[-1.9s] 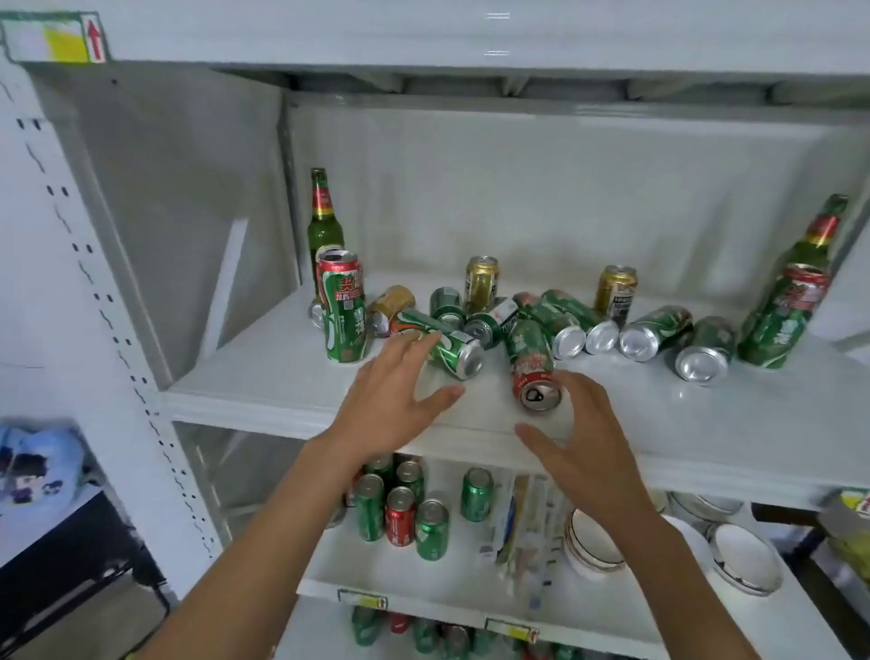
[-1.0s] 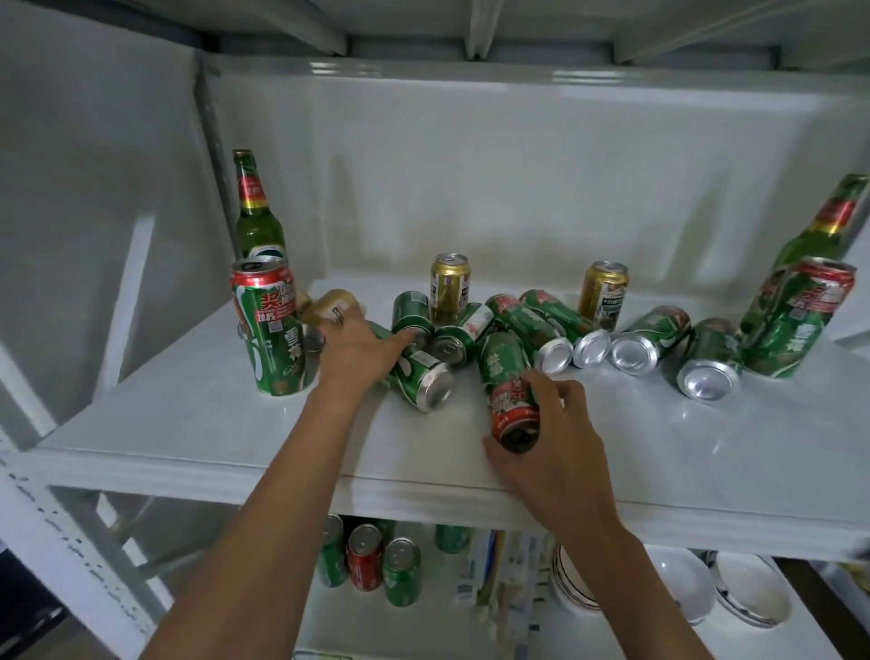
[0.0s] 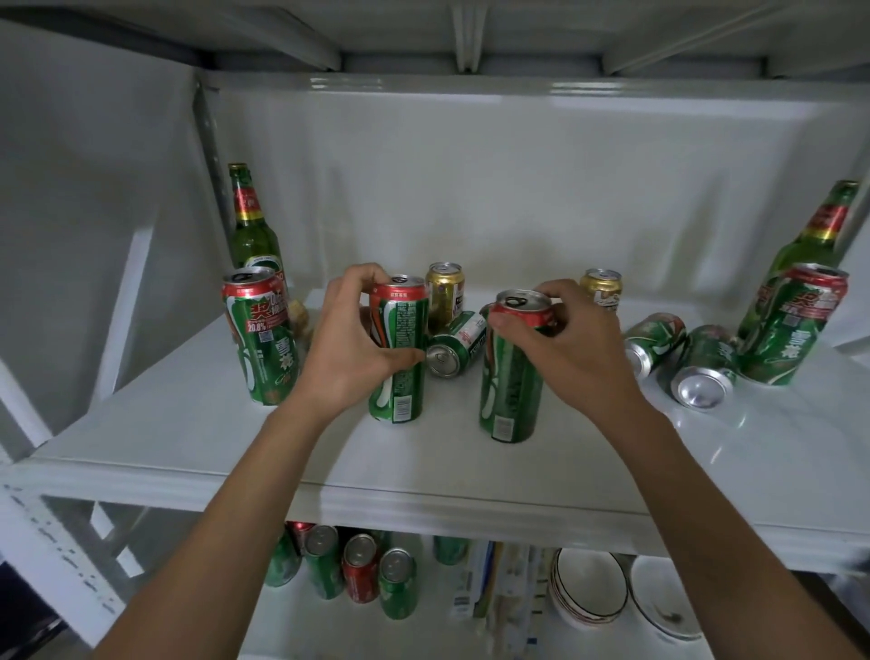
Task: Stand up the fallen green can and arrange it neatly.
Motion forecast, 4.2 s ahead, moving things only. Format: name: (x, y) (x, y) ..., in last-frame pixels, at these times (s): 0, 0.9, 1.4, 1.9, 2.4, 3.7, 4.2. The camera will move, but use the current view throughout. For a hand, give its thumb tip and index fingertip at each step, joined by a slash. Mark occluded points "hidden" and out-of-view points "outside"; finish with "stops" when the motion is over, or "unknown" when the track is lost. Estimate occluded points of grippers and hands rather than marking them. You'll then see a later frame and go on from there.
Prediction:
tall green can with red rim: (397, 350) (354, 346) (353, 344) (365, 349) stops
tall green can with red rim: (514, 366) (420, 346) stops
tall green can with red rim: (652, 342) (652, 342) (652, 342) (652, 342) (652, 342) (665, 337) (741, 337)
tall green can with red rim: (705, 365) (705, 365) (705, 365) (705, 365) (705, 365) (739, 357) (856, 358)
left hand: (423, 355)/(390, 284) (374, 347)/(339, 289) (376, 347)/(339, 288) (445, 287)/(432, 261) (648, 339)/(657, 321) (684, 347)/(650, 295) (763, 361)/(733, 318)
right hand: (494, 315)/(525, 296) (399, 295)/(424, 278) (396, 301)/(423, 276) (590, 323)/(583, 325) (755, 347)/(754, 354) (738, 352)/(743, 339) (842, 367)/outside

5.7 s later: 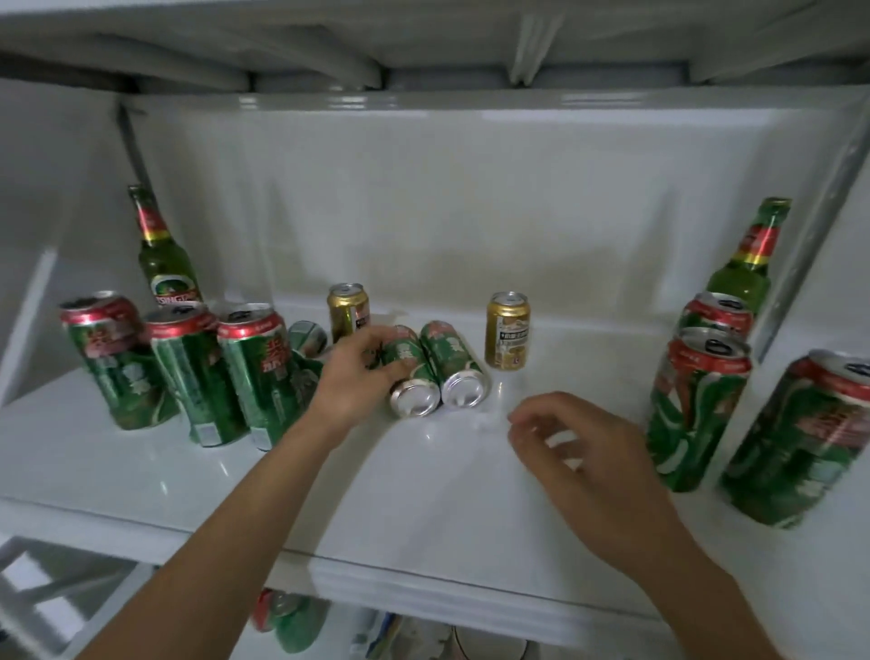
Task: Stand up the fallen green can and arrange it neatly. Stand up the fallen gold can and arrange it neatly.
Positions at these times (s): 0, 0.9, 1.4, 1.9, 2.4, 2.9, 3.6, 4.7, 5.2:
tall green can with red rim: (194, 376) (194, 376) (194, 376) (194, 376) (194, 376) (194, 376) (209, 373) (25, 380) (22, 380)
tall green can with red rim: (261, 377) (261, 377) (261, 377) (261, 377) (261, 377) (261, 377) (259, 377) (392, 386) (389, 382)
tall green can with red rim: (408, 370) (419, 374) (424, 341) (489, 354) stops
tall green can with red rim: (453, 363) (464, 373) (500, 358) (566, 365) (566, 369) (555, 368) stops
left hand: (412, 363)/(405, 338) (434, 344)/(399, 339) (434, 340)/(399, 301) (494, 368)/(483, 310) (495, 380)/(475, 316) (293, 325)/(279, 279) (209, 372)/(170, 300) (31, 373)/outside (84, 376)/(91, 356)
right hand: (512, 436)/(506, 433) (448, 364)/(467, 375) (487, 380)/(509, 354) (534, 395)/(585, 361) (534, 398)/(591, 369) (507, 353)/(539, 330) (226, 418)/(240, 361) (352, 416)/(396, 385) (279, 377)/(294, 355)

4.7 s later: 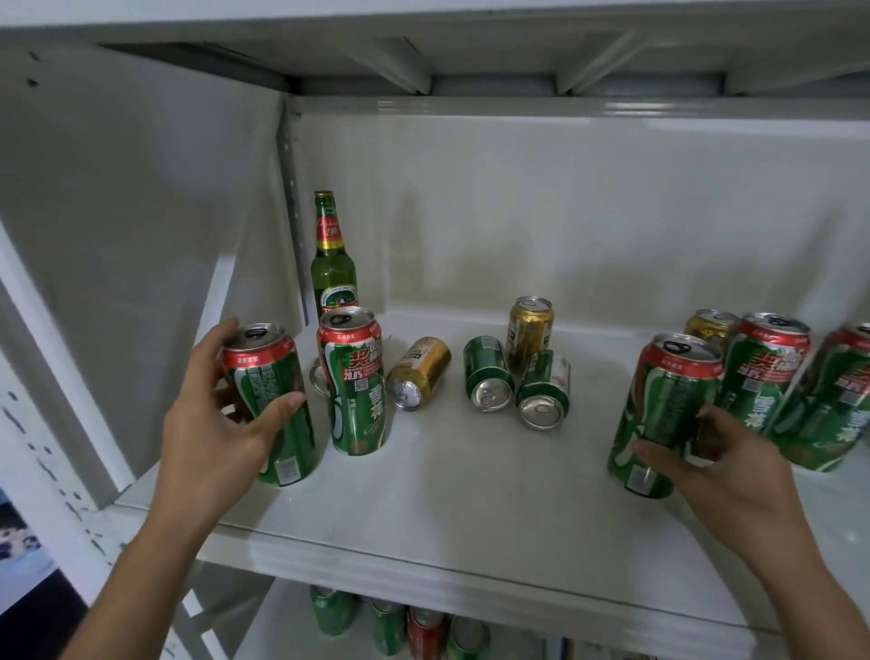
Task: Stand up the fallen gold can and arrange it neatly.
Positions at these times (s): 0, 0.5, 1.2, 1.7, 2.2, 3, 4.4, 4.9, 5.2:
tall green can with red rim: (270, 404) (268, 404) (268, 404) (268, 404) (268, 404) (268, 404) (203, 380) (230, 377) (227, 373)
tall green can with red rim: (353, 381) (353, 381) (353, 381) (353, 381) (353, 381) (353, 381) (466, 427) (514, 423) (520, 422)
short green Tsingtao can: (487, 373) (487, 373) (488, 370) (482, 369) (466, 388) (476, 402) stops
short green Tsingtao can: (544, 389) (544, 389) (541, 385) (548, 382) (546, 390) (539, 395) hidden (509, 375) (509, 375)
left hand: (303, 399)/(245, 321) (420, 410)/(419, 386) (506, 411)/(513, 358) (492, 394)/(489, 344) (474, 373)/(468, 326) (487, 391)/(476, 335) (222, 410)/(161, 319) (248, 411)/(195, 317) (245, 414)/(175, 322)
right hand: (635, 449)/(665, 415) (621, 411)/(643, 388) (503, 411)/(541, 363) (527, 403)/(561, 365) (533, 366)/(564, 346) (536, 368)/(548, 347) (426, 471)/(452, 415) (479, 452)/(506, 398) (475, 452)/(534, 386)

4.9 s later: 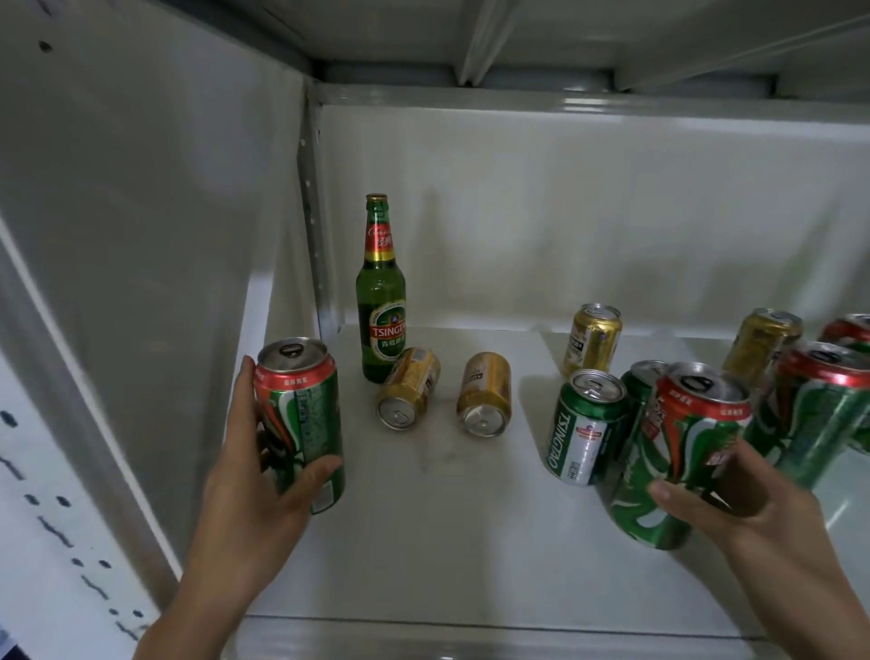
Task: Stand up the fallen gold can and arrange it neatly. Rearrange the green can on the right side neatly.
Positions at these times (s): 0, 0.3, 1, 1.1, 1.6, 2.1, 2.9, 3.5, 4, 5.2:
gold can: (408, 388) (408, 388) (412, 380) (414, 379) (419, 382) (410, 385) (421, 399) (424, 399) (424, 399) hidden
gold can: (484, 393) (484, 393) (496, 384) (497, 383) (491, 389) (488, 392) (487, 400) (504, 408) stops
left hand: (338, 466)/(266, 357) (345, 472)/(246, 367) (446, 430)/(432, 357) (439, 427)/(418, 355) (423, 415)/(411, 359) (431, 392)/(403, 338) (432, 386)/(424, 353) (451, 391)/(450, 352) outside outside
right hand: (647, 493)/(669, 429) (641, 493)/(697, 413) (469, 424)/(477, 378) (467, 428)/(484, 375) (485, 431)/(487, 378) (477, 390)/(505, 353) (479, 392)/(498, 357) (645, 502)/(638, 482) outside outside

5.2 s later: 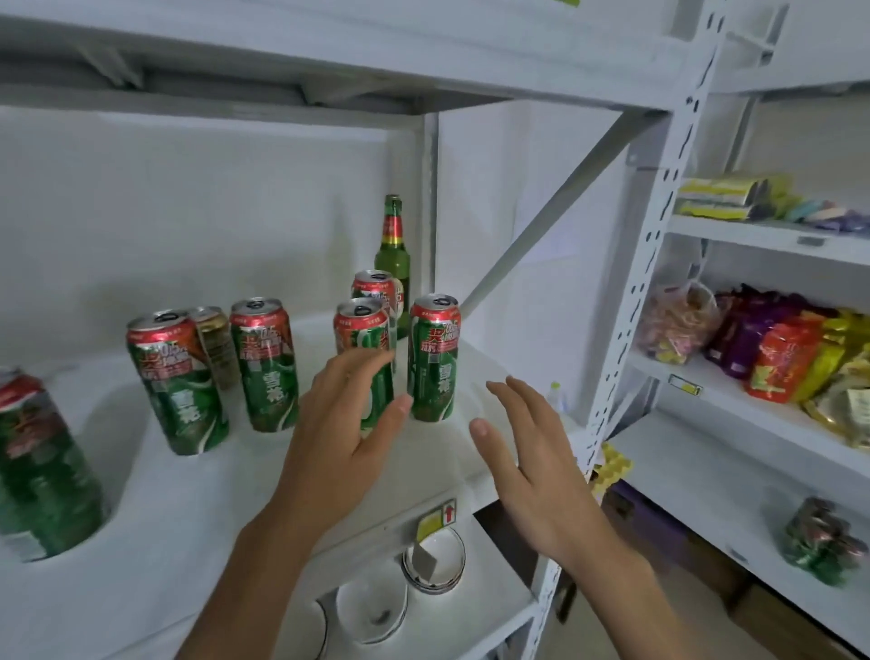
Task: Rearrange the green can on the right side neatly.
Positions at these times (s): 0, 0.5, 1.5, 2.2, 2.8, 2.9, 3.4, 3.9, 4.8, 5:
tall green can with red rim: (38, 465) (38, 465) (38, 465) (38, 465) (38, 465) (38, 465) (38, 465) (38, 465) (37, 451) (89, 398)
tall green can with red rim: (364, 357) (364, 357) (408, 374) (423, 374) stops
tall green can with red rim: (434, 358) (434, 358) (480, 364) stops
tall green can with red rim: (178, 382) (178, 382) (178, 382) (178, 382) (178, 382) (178, 382) (178, 382) (178, 382) (183, 381) (237, 380)
tall green can with red rim: (265, 365) (265, 365) (265, 365) (265, 365) (275, 367) (293, 360) (387, 350) (378, 336) stops
tall green can with red rim: (375, 293) (375, 293) (375, 293) (375, 293) (384, 309) (405, 299) (458, 305) stops
left hand: (402, 395)/(395, 353) (387, 384)/(366, 348) (435, 407)/(391, 356) (376, 380)/(354, 319) (297, 354)/(298, 300) (317, 350)/(317, 294) (386, 332)/(407, 287) (297, 329)/(304, 264) (87, 415)/(5, 346) (134, 371)/(69, 306)
right hand: (481, 421)/(485, 379) (480, 372)/(475, 340) (472, 392)/(477, 351) (512, 255)/(487, 270) (389, 315)/(365, 282) (410, 311)/(384, 282) (476, 316)/(440, 298) (440, 255)/(422, 245) (161, 398)/(184, 338) (206, 402)/(246, 336)

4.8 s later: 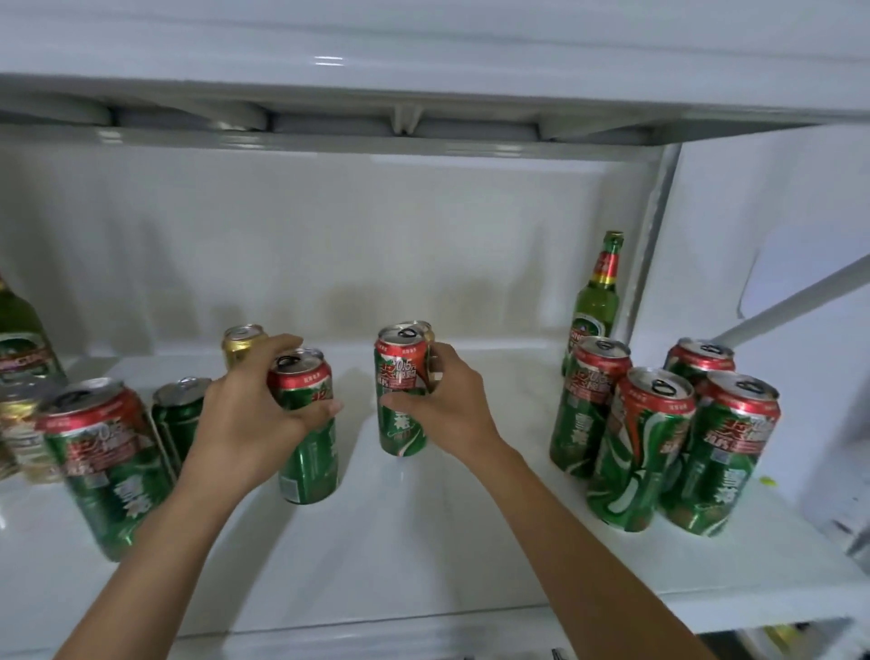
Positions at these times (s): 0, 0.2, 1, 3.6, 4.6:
tall green can with red rim: hidden hidden hidden (188, 416) (428, 415)
tall green can with red rim: (304, 426) (352, 392) (527, 409) (492, 369) (492, 369)
tall green can with red rim: (109, 467) (109, 467) hidden (475, 468) (521, 463)
tall green can with red rim: (402, 391) (457, 405) (569, 458) (548, 442) (548, 442)
left hand: (340, 405)/(302, 338) (381, 379)/(347, 314) (540, 394)/(538, 344) (229, 444)/(147, 320) (451, 438)/(419, 351)
right hand: (387, 402)/(410, 352) (428, 421)/(472, 365) (530, 470)/(604, 409) (372, 504)/(447, 442) (437, 486)/(516, 445)

